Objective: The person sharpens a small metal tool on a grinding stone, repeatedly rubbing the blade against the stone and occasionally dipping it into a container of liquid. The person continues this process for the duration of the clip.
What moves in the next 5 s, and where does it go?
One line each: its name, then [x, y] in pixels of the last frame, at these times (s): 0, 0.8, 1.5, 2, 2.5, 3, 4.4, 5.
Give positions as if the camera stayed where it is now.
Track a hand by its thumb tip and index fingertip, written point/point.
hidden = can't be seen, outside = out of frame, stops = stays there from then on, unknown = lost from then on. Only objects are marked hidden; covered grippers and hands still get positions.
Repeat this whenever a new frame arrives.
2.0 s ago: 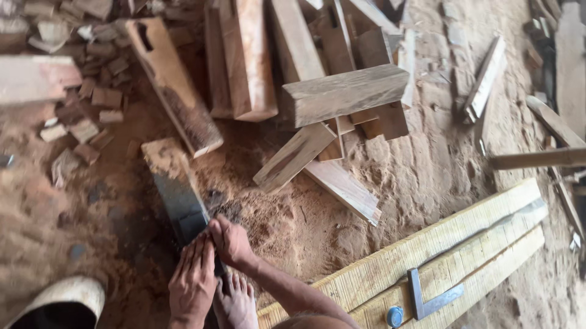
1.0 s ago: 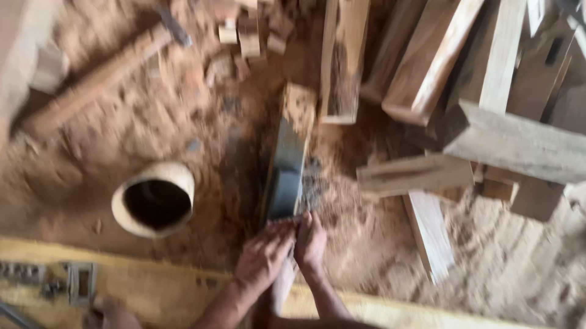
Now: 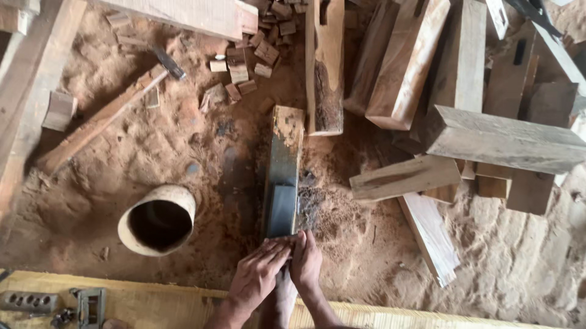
small metal plane blade: [287, 238] [303, 192] [290, 235] [287, 239] [283, 239] [294, 197] [288, 198] [285, 195]
left hand: [282, 246]/[296, 233] [296, 202]/[309, 193] [288, 235]/[300, 224] [279, 244]/[296, 229] [279, 254]/[290, 231] [286, 224]/[296, 199] [288, 249]/[285, 206] [290, 249]/[290, 201]
right hand: [303, 221]/[296, 226] [316, 179]/[309, 185] [309, 211]/[300, 220] [303, 219]/[299, 213] [294, 216]/[292, 220] [296, 185]/[301, 177] [290, 187]/[296, 185] [289, 181]/[294, 182]

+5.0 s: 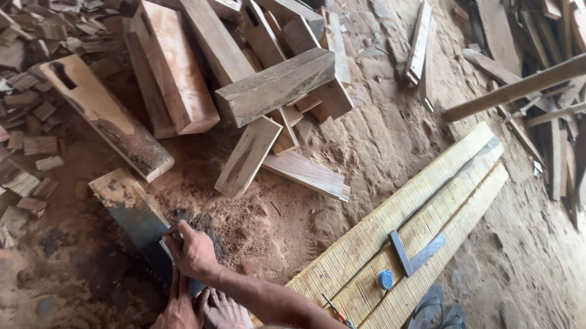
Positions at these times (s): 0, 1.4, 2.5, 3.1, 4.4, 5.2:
small metal plane blade: [170, 245] [187, 234] [193, 240] [209, 260] [200, 238] [178, 218]
left hand: [215, 280]/[181, 246] [227, 284]/[205, 257] [237, 292]/[223, 278] [239, 301]/[218, 268] [237, 285]/[230, 286] [225, 283]/[210, 278]
right hand: [161, 231]/[168, 229] [171, 224]/[175, 223] [176, 240]/[184, 236] [182, 247]/[189, 243] [171, 240]/[183, 238] [157, 215]/[163, 214]

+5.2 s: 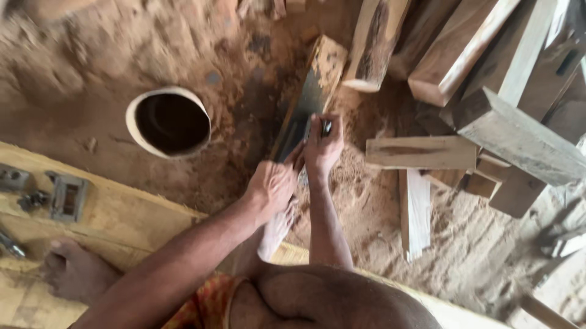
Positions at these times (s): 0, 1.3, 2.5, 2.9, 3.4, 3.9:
small metal plane blade: [317, 129] [313, 139] [298, 176] [309, 157] [301, 173] [300, 180]
left hand: [280, 201]/[275, 185] [273, 202]/[270, 197] [275, 213]/[268, 212] [276, 217]/[270, 210] [276, 221]/[273, 211] [275, 223]/[283, 196]
right hand: [317, 112]/[319, 116] [312, 121]/[312, 128] [295, 151]/[301, 155] [308, 135]/[308, 142] [300, 149]/[305, 154] [301, 156]/[309, 155]

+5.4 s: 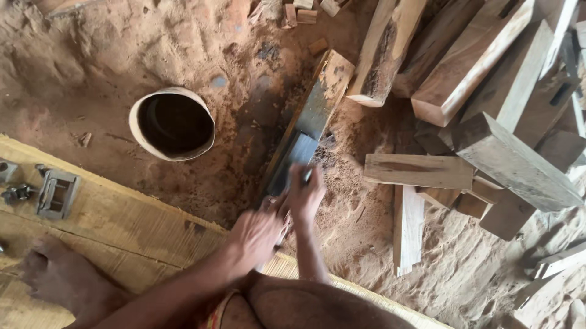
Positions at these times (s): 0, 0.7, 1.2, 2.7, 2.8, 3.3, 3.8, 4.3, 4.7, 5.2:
small metal plane blade: [299, 177] [317, 146] [315, 153] [297, 185] [304, 175] [311, 168] [316, 161] [324, 149] [310, 169] [315, 159]
left hand: [263, 229]/[272, 210] [276, 215]/[269, 208] [279, 223]/[277, 201] [268, 229]/[263, 218] [272, 227]/[266, 217] [278, 219]/[273, 212] [279, 227]/[275, 208] [278, 218]/[276, 200] [259, 227]/[265, 211] [277, 211]/[284, 191]
right hand: [298, 154]/[301, 161] [317, 131]/[318, 136] [312, 140]/[316, 146] [297, 161]/[299, 165] [303, 159]/[306, 165] [311, 154]/[313, 160] [314, 147]/[319, 153] [323, 137]/[325, 140] [308, 152]/[311, 158] [318, 140]/[339, 135]

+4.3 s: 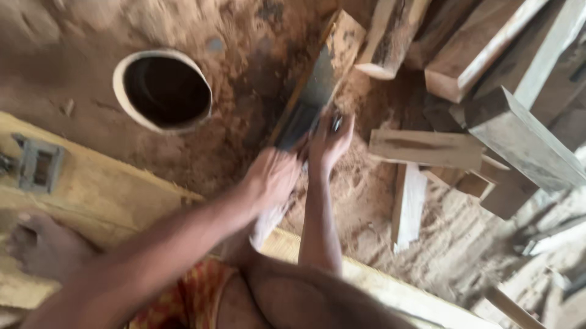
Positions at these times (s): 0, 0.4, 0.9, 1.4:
small metal plane blade: [327, 123] [312, 144] [317, 133] [318, 126]
left hand: [277, 194]/[276, 176] [258, 203]/[264, 186] [277, 187]/[284, 167] [279, 192]/[274, 167]
right hand: [327, 110]/[329, 114] [311, 126]/[314, 132] [321, 113]/[343, 108] [320, 106]/[319, 115]

